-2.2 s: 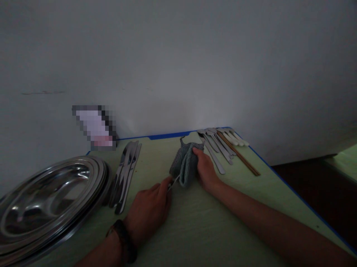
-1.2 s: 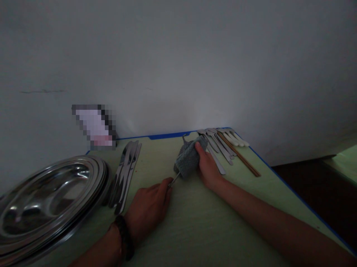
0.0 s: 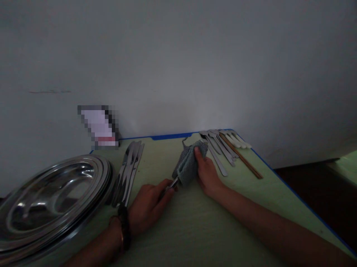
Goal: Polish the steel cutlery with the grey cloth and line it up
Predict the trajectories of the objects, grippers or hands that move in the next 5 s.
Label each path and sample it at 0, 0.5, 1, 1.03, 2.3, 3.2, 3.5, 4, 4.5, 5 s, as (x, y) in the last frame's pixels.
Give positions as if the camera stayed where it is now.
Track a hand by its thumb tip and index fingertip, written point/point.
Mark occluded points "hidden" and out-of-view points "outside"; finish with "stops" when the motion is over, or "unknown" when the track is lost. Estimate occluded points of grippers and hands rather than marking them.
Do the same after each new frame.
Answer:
grey cloth: (189, 162) (187, 157) (183, 159) (183, 159) (183, 163) stops
steel table knife: (175, 181) (177, 172) (174, 176) (174, 176) hidden hidden hidden hidden hidden hidden
left hand: (174, 189)/(177, 192) (171, 183)/(173, 193) (172, 185)/(173, 193) (172, 185)/(174, 193) (174, 183)/(168, 205) stops
right hand: (197, 148)/(188, 155) (195, 154)/(192, 151) (187, 160)/(185, 155) (186, 160)/(184, 155) (188, 155)/(185, 153) (187, 158)/(184, 155) (187, 158)/(184, 155) (189, 161)/(187, 157) (189, 163)/(187, 158) (189, 164)/(187, 158)

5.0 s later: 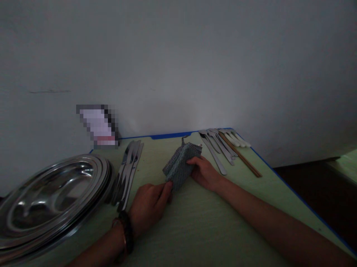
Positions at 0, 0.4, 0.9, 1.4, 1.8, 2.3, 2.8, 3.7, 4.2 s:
grey cloth: (181, 165) (181, 165) (189, 159) (197, 162) (184, 159) stops
left hand: (172, 183)/(169, 206) (172, 183)/(169, 206) (175, 189)/(171, 202) (176, 193)/(175, 193) (175, 191)/(172, 196) (174, 191)/(173, 195) (173, 190)/(173, 186) (171, 193)/(173, 167) (172, 192)/(174, 167)
right hand: (188, 163)/(185, 157) (186, 162)/(185, 157) (195, 146)/(193, 150) (200, 143)/(199, 153) (186, 161)/(186, 152) (185, 158)/(183, 155) (185, 156)/(184, 154) (190, 155)/(189, 154) (188, 153)/(187, 151)

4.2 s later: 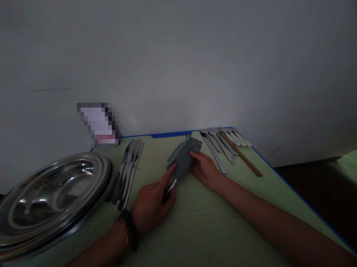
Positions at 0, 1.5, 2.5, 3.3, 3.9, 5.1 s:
grey cloth: (184, 156) (192, 152) (190, 155) (187, 157) (203, 152) (185, 155)
steel table knife: (175, 182) (183, 173) hidden (175, 179) (188, 181) (175, 178)
left hand: (172, 190)/(175, 165) (173, 194)/(185, 174) (174, 190)/(184, 174) (174, 187)/(180, 170) (178, 213)/(190, 195) (176, 186)/(173, 198)
right hand: (189, 152)/(188, 149) (196, 147)/(195, 144) (191, 150)/(191, 150) (193, 151)/(191, 149) (201, 148)/(204, 148) (185, 159)/(182, 157)

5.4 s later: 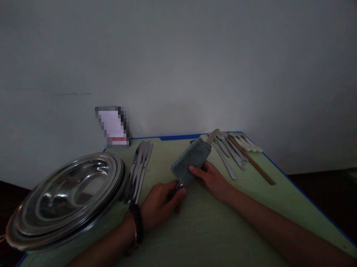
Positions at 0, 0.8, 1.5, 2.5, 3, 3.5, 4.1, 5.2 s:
grey cloth: (190, 160) (194, 156) (192, 160) (192, 162) (193, 162) (199, 157) (209, 151) (196, 162)
steel table knife: (183, 181) (188, 182) (178, 182) (180, 185) (184, 187) (190, 182) (197, 178) (188, 186)
left hand: (186, 190)/(181, 203) (188, 200)/(179, 213) (177, 177)/(179, 198) (186, 186)/(180, 202) (187, 189)/(180, 209) (187, 190)/(180, 209) (187, 193)/(177, 213) (188, 195)/(177, 217)
right hand: (190, 167)/(187, 163) (198, 154)/(195, 154) (197, 160)/(193, 158) (198, 157)/(190, 157) (198, 157)/(194, 158) (204, 151)/(201, 150) (214, 145)/(211, 143) (204, 154)/(195, 161)

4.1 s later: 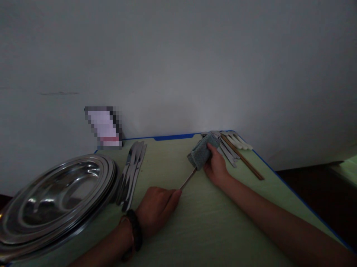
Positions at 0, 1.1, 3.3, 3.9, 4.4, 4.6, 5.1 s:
grey cloth: (202, 151) (189, 161) (187, 168) (211, 142) (188, 168) (190, 161) (195, 158)
steel table knife: (190, 177) (181, 185) (186, 180) (198, 171) (183, 185) (184, 187) (189, 185)
left hand: (180, 192)/(171, 213) (181, 194)/(171, 216) (184, 193)/(175, 218) (186, 200)/(175, 222) (183, 194)/(174, 218) (185, 200)/(178, 218) (184, 207)/(178, 225)
right hand: (207, 144)/(204, 143) (197, 153)/(189, 161) (194, 160)/(184, 171) (219, 133)/(208, 134) (195, 160)/(186, 171) (198, 152)/(188, 162) (201, 151)/(191, 158)

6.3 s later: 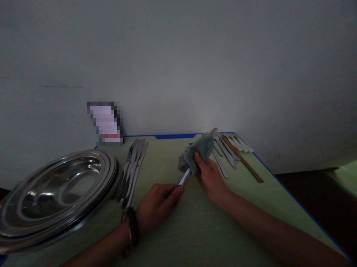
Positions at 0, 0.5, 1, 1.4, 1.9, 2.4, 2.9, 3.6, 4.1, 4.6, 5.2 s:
grey cloth: (196, 154) (220, 134) (211, 141) (233, 131) (182, 174) stops
steel table knife: (187, 174) (201, 166) (191, 167) (189, 164) (184, 162) (222, 141) (219, 147) (192, 171) (195, 169) (222, 153) (219, 155)
left hand: (184, 187)/(174, 206) (186, 197)/(173, 217) (181, 185)/(179, 197) (179, 183)/(177, 196) (178, 181)/(177, 194) (183, 194)/(177, 209) (184, 194)/(181, 207) (156, 166)/(159, 180) (161, 165)/(166, 178) (168, 169)/(177, 189) (173, 172)/(179, 195)
right hand: (195, 154)/(187, 161) (222, 130)/(215, 130) (209, 138)/(200, 142) (231, 127)/(225, 128) (188, 158)/(182, 160) (220, 136)/(221, 144) (213, 142)/(210, 150) (206, 184)/(200, 178) (200, 175)/(199, 175) (223, 156)/(227, 161) (218, 156)/(220, 157)

